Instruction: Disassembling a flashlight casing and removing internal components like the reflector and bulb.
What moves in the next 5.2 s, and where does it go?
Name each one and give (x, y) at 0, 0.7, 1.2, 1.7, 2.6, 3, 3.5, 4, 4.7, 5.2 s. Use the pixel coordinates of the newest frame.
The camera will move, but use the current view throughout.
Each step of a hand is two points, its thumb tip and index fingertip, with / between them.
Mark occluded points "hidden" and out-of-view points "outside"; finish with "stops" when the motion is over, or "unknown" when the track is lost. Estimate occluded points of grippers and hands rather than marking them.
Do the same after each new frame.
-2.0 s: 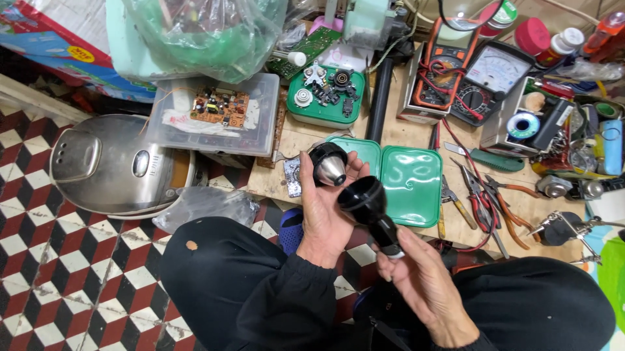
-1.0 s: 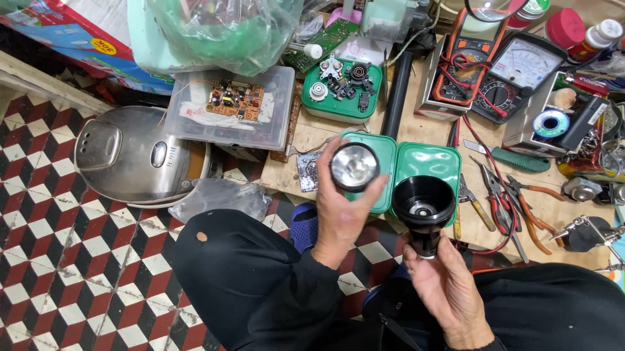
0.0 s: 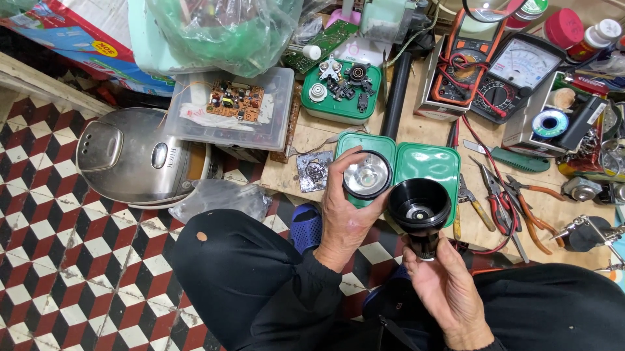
black flashlight body: (421, 214) (422, 212) (436, 198) (376, 162) (356, 149) stops
flashlight reflector with black lens ring: (366, 175) (365, 174) (352, 170) (339, 172) (335, 177) (333, 177) (333, 176) (338, 176) stops
left hand: (394, 193)/(362, 158) (393, 191)/(364, 163) (374, 179)/(335, 144) (336, 167)/(326, 138) (338, 172)/(328, 150) (335, 170)/(326, 149) (330, 166)/(326, 149) (337, 172)/(332, 146) (340, 173)/(335, 147) (336, 173)/(330, 153)
right hand: (442, 245)/(422, 225) (442, 243)/(424, 224) (454, 229)/(435, 214) (371, 171)/(369, 148) (344, 183)/(349, 154) (342, 184)/(348, 155) (340, 184)/(348, 155) (342, 169)/(346, 148) (345, 169)/(348, 150) (342, 173)/(346, 153)

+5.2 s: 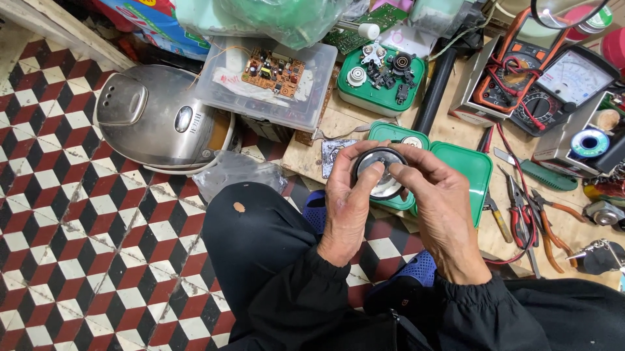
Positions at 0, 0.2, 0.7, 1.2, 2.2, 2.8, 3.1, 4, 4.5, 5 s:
left hand: (380, 167)/(374, 145) (382, 166)/(374, 147) (380, 168)/(371, 151) (382, 171)/(381, 149) (384, 177)/(383, 151) (386, 177)/(383, 151) (384, 175)/(380, 152) (381, 172)/(380, 153) (377, 179)/(382, 150) (368, 177)/(380, 144)
right hand: (388, 167)/(391, 147) (388, 169)/(389, 148) (386, 171)/(386, 146) (388, 170)/(387, 147) (395, 167)/(395, 150) (392, 170)/(393, 150) (391, 169)/(392, 152) (388, 169)/(392, 152) (394, 168)/(393, 150) (404, 165)/(398, 147)

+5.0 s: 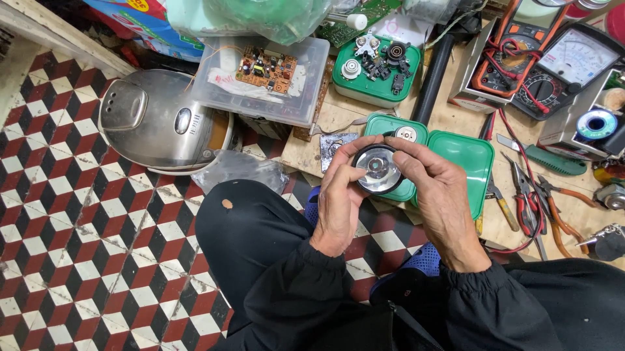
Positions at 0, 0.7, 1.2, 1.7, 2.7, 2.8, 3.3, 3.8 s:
black flashlight body: (401, 136) (401, 136) (401, 136) (401, 136) (399, 187) (408, 194) (409, 201) (397, 200)
flashlight reflector with black lens ring: (378, 169) (375, 175) (191, 97) (214, 76) (231, 74) stops
left hand: (361, 171)/(372, 137) (382, 209)/(367, 132) (218, 117)/(185, 74) (240, 90)/(198, 57) (419, 222)/(396, 149) (429, 224)/(413, 158) (440, 233)/(422, 168) (436, 230)/(417, 167)
right hand: (396, 157)/(389, 139) (391, 156)/(381, 145) (326, 169)/(317, 164) (393, 182)/(418, 161) (414, 180)/(401, 175) (417, 186)/(402, 181) (426, 203)/(412, 196) (412, 212)/(401, 207)

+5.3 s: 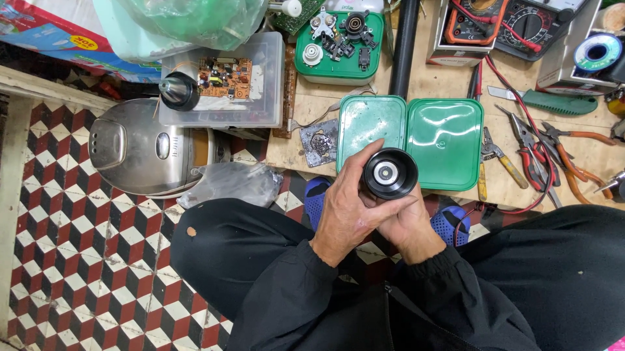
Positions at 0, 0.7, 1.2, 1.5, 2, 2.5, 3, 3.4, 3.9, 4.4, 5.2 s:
black flashlight body: (389, 175) (388, 172) (394, 176) (397, 178) (396, 178) (393, 177) (350, 159) (361, 163) (373, 163) (373, 164) (366, 164)
left hand: (413, 202)/(382, 138) (408, 194)/(376, 133) (401, 200)/(384, 138) (400, 202)/(384, 138) (400, 201)/(385, 140) (401, 200)/(382, 138) (330, 158)/(322, 142) (344, 158)/(338, 152) (355, 165)/(357, 158) (358, 164)/(359, 156) (352, 164)/(350, 155)
right hand: (414, 199)/(402, 196) (420, 210)/(407, 207) (423, 211)/(409, 208) (425, 212)/(411, 209) (416, 188)/(402, 187) (403, 159)/(388, 160) (380, 165)/(370, 157) (365, 178)/(382, 152) (362, 173)/(383, 145) (360, 173)/(382, 145) (390, 169)/(379, 147)

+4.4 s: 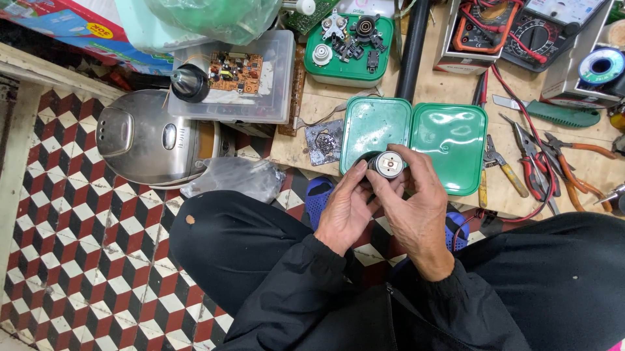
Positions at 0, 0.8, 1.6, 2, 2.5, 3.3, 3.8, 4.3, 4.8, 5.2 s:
right hand: (368, 171)/(391, 145) (398, 169)/(388, 147) (397, 172)/(387, 148) (396, 175)/(388, 152) (393, 176)/(386, 154) (389, 174)/(384, 157) (388, 175)/(385, 158) (397, 166)/(384, 158) (398, 168)/(383, 157) (397, 167)/(382, 152)

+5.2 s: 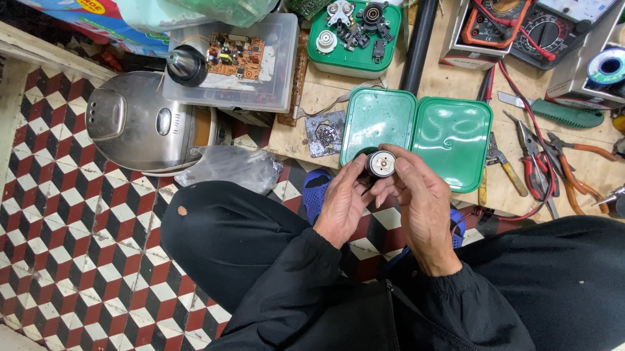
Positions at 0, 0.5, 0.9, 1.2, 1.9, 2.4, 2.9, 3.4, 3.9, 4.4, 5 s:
black flashlight body: (376, 162) (366, 157) (370, 154) (370, 154) (367, 157) (364, 155) (352, 148) (346, 139) (342, 137) (342, 142) (335, 153)
left hand: (363, 159)/(367, 156) (354, 158)/(348, 147) (349, 159)/(345, 147) (348, 157)/(344, 147) (354, 157)/(342, 144) (358, 156)/(338, 141) (361, 152)/(360, 150) (348, 153)/(355, 136) (347, 150)/(345, 134) (325, 124)/(334, 117) (341, 131)/(320, 125)
right hand: (401, 162)/(385, 147) (409, 158)/(398, 140) (418, 155)/(411, 139) (416, 154)/(409, 141) (414, 152)/(405, 154) (410, 154)/(401, 149) (396, 163)/(384, 159) (372, 180)/(376, 161) (361, 186)/(374, 166) (362, 187)/(372, 165) (348, 189)/(365, 189)

